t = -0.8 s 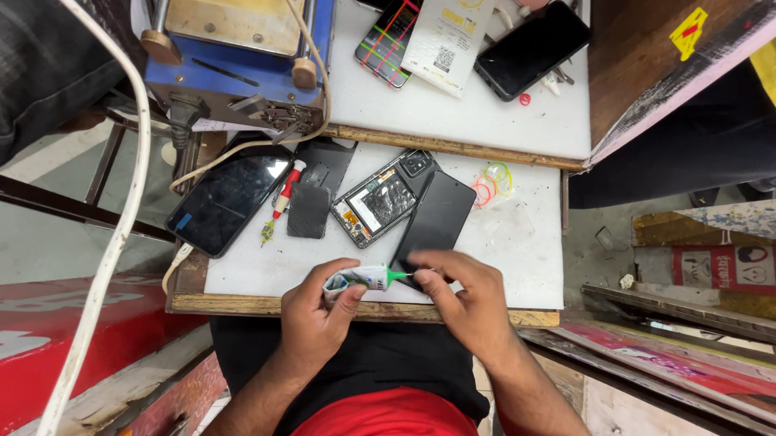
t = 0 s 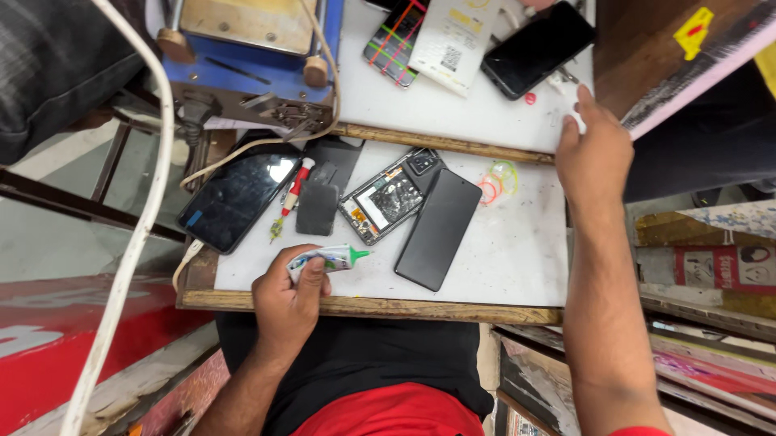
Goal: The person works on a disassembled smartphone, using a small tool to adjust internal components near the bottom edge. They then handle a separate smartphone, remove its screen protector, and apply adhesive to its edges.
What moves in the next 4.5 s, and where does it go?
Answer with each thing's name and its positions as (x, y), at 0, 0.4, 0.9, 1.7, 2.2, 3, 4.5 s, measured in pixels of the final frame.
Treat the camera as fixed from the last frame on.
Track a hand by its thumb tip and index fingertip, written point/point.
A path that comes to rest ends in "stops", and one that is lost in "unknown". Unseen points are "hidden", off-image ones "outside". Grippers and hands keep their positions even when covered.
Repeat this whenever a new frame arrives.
white glue tube with green nozzle: (327, 259) (363, 265) (357, 272) (319, 257) (308, 258) (342, 256) (400, 269)
dark gray smartphone: (438, 229) (438, 229) (438, 229) (438, 229) (438, 229) (438, 229) (465, 227)
metal SIM ejector pin: (513, 162) (554, 115) stops
left hand: (322, 259)/(323, 253) (361, 266)/(358, 254) (356, 275)/(351, 260) (314, 262)/(317, 250) (303, 263)/(307, 249) (332, 259)/(342, 248) (386, 278)/(400, 263)
right hand: (568, 120)/(576, 94) (406, 269)/(409, 259) (470, 265)/(471, 267) (663, 238)/(649, 251) (653, 239)/(640, 250) (646, 228)/(620, 254) (506, 212)/(498, 177)

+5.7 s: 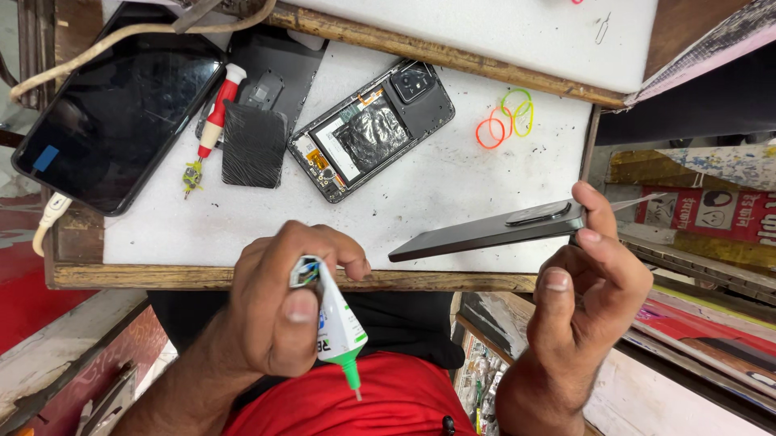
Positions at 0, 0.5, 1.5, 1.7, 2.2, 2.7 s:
white glue tube with green nozzle: (333, 317) (409, 321) (515, 298) (516, 298) (509, 291) (496, 293)
dark gray smartphone: (487, 231) (496, 243) (502, 242) stops
left hand: (312, 281)/(338, 265) (365, 324)/(397, 281) (496, 310)/(513, 272) (496, 305)/(512, 272) (490, 298)/(501, 267) (473, 292)/(488, 270)
right hand: (557, 263)/(594, 236) (547, 265)/(606, 256) (505, 273)/(589, 268) (505, 271)/(589, 266) (525, 266)/(598, 254) (563, 264)/(605, 253)

